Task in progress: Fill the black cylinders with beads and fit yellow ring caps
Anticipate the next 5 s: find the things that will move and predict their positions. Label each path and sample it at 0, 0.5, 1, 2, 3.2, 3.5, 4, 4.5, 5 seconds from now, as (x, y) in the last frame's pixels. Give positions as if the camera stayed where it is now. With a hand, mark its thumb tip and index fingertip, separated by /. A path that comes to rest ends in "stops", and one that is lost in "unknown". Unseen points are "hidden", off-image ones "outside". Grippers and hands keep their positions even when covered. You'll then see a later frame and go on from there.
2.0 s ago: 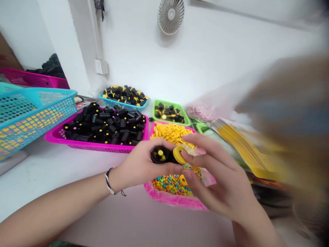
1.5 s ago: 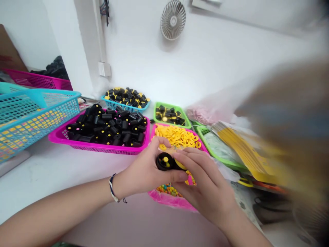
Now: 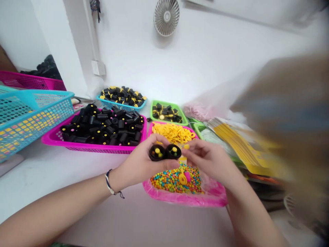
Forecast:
black cylinder with yellow pin: (157, 152) (158, 160) (157, 163) (151, 151) (160, 158) (165, 173) (166, 164) (164, 155) (162, 158)
black cylinder with yellow pin: (173, 152) (173, 162) (173, 161) (174, 160) (194, 143) hidden hidden hidden hidden
yellow ring cap: (185, 150) (181, 160) (181, 160) (176, 146) (193, 136) hidden hidden hidden hidden
yellow ring cap: (182, 179) (182, 179) (182, 179) (182, 179) (182, 179) (182, 179) (183, 172) (179, 146) (167, 153)
left hand: (178, 164)/(168, 146) (180, 175)/(173, 157) (180, 169)/(177, 150) (170, 152)/(171, 143) (180, 167)/(178, 157) (185, 192)/(182, 172) (176, 170)/(175, 160) (175, 160)/(170, 137) (176, 161)/(172, 137)
right hand: (183, 152)/(185, 156) (183, 146)/(186, 155) (183, 143)/(187, 151) (172, 164)/(188, 151) (190, 151)/(195, 126) (184, 111)/(189, 100) (184, 180)/(181, 180) (184, 148)/(183, 147) (186, 165)/(171, 163)

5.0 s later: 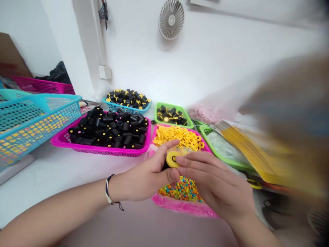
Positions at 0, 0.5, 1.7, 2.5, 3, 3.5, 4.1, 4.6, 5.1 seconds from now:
black cylinder with yellow pin: (168, 163) (172, 167) (171, 184) (167, 166) (155, 113) hidden hidden hidden hidden
yellow ring cap: (173, 159) (173, 161) (173, 176) (160, 173) hidden hidden hidden hidden hidden
black cylinder with yellow pin: hidden hidden hidden hidden hidden hidden hidden (160, 164) (163, 142)
black cylinder with yellow pin: hidden hidden hidden hidden hidden hidden hidden (175, 173) (189, 153)
black cylinder with yellow pin: hidden hidden hidden hidden hidden hidden (107, 107) (159, 143) (209, 157)
left hand: (182, 169)/(178, 141) (171, 156)/(176, 140) (161, 162)/(176, 154) (143, 136)/(157, 116) (104, 122)/(106, 110) (115, 124)/(115, 121) (114, 121)/(112, 105) (171, 144)/(164, 136) (171, 145)/(170, 137)
right hand: (193, 173)/(177, 170) (190, 171)/(178, 166) (179, 186)/(185, 162) (162, 168)/(164, 166) (154, 112)/(151, 113) (141, 152)/(140, 156) (144, 146)/(145, 124) (179, 175)/(164, 162) (189, 160)/(189, 146)

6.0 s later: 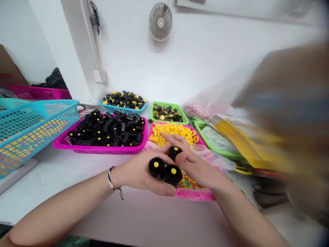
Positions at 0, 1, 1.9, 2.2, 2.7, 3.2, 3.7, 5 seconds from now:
small pink scoop: hidden hidden (180, 160) (180, 158) (190, 172) (183, 171) (184, 172) (194, 162)
black cylinder with yellow pin: (157, 167) (161, 160) (164, 163) (164, 164) (164, 163) (163, 163) (164, 163) (163, 159)
black cylinder with yellow pin: (173, 175) (170, 158) (173, 162) (173, 163) (173, 162) (173, 161) (173, 161) (172, 158)
black cylinder with yellow pin: (175, 153) (162, 146) (166, 149) (166, 150) (166, 149) stops
left hand: (175, 198)/(179, 178) (173, 165)/(172, 157) (177, 172)/(175, 163) (177, 173)/(175, 162) (177, 173)/(175, 161) (177, 171)/(175, 162) (178, 173)/(175, 161) (178, 166)/(173, 161)
right hand: (178, 155)/(164, 136) (185, 174)/(182, 179) (183, 166)/(175, 157) (181, 162)/(171, 155) (194, 170)/(190, 176) (182, 176)/(175, 179) (183, 172)/(181, 171) (194, 162)/(186, 165)

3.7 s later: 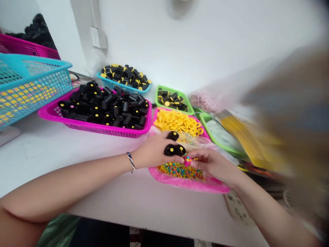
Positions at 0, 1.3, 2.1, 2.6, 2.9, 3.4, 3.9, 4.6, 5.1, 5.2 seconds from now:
small pink scoop: (188, 161) (199, 154) (184, 143) (186, 145) (193, 162) (196, 168) stops
left hand: (186, 163)/(180, 150) (188, 156)/(179, 150) (185, 160)/(179, 151) (185, 160)/(179, 151) (184, 160)/(178, 149) (183, 161)/(175, 152) (184, 164)/(177, 151) (183, 158)/(180, 148) (186, 160)/(179, 152) (186, 160)/(179, 151)
right hand: (188, 162)/(185, 160) (202, 153)/(192, 156) (194, 144)/(177, 141) (198, 147)/(178, 143) (196, 161)/(191, 153) outside unknown

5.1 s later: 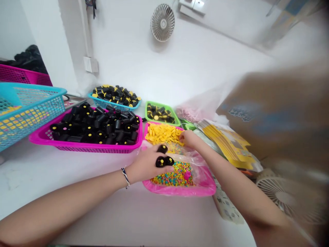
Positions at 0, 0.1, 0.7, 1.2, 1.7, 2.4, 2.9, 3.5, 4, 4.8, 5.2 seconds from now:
black cylinder with yellow pin: (160, 162) (160, 162) (155, 153) (155, 157) (156, 156) (155, 153) (157, 158) (153, 150) (149, 141) (157, 158) (156, 159)
black cylinder with yellow pin: (169, 161) (169, 161) (168, 154) (170, 158) (172, 160) (168, 152) (169, 154) (174, 118) hidden hidden hidden
black cylinder with yellow pin: (162, 149) (162, 149) (162, 138) (165, 138) (166, 140) (159, 135) (161, 136) (157, 136) (153, 129) (161, 144) (161, 144)
yellow ring cap: hidden (183, 136) (169, 148) (171, 154) (170, 158) (172, 148) (173, 153) hidden hidden hidden hidden
yellow ring cap: hidden hidden hidden hidden hidden hidden hidden hidden (168, 137) (165, 157) (161, 156)
left hand: (175, 169)/(170, 162) (175, 169)/(169, 162) (176, 159)/(172, 155) (178, 169)/(174, 159) (179, 171)/(174, 162) (175, 160)/(172, 151) (176, 165)/(174, 150) (172, 151)/(170, 144) (167, 143)/(166, 138) (172, 169)/(171, 164) (178, 176)/(176, 165)

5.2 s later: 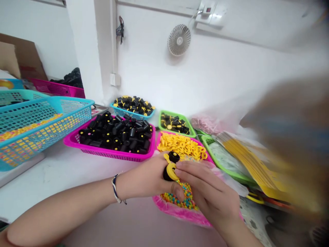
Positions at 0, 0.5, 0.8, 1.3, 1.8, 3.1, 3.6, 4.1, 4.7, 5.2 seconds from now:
small pink scoop: (208, 198) (208, 198) (208, 198) (208, 198) (208, 198) (208, 198) (201, 194) (191, 188) (190, 188) (187, 176)
black cylinder with yellow pin: (168, 174) (169, 178) (170, 177) (173, 184) (175, 192) hidden hidden hidden hidden hidden
black cylinder with yellow pin: (174, 157) (174, 162) (179, 161) (181, 168) hidden (182, 178) (181, 181) (178, 171) (179, 178) (179, 182)
yellow ring cap: (172, 171) (172, 177) (175, 176) (177, 181) (180, 190) hidden hidden hidden hidden hidden
left hand: (192, 199)/(189, 185) (189, 198)/(193, 192) (193, 199)/(188, 192) (192, 215)/(190, 198) (209, 223)/(196, 207) (185, 198)/(165, 193) (185, 195)/(184, 169) (183, 183)/(186, 167) (182, 189)/(187, 175) (184, 196)/(183, 182)
right hand: (190, 180)/(175, 171) (172, 188)/(165, 168) (173, 189)/(171, 169) (168, 208)/(171, 160) (177, 200)/(175, 181) (195, 127)/(203, 117) (201, 198)/(193, 194) (195, 194)/(189, 196) (191, 191)/(189, 184) (191, 177)/(183, 174)

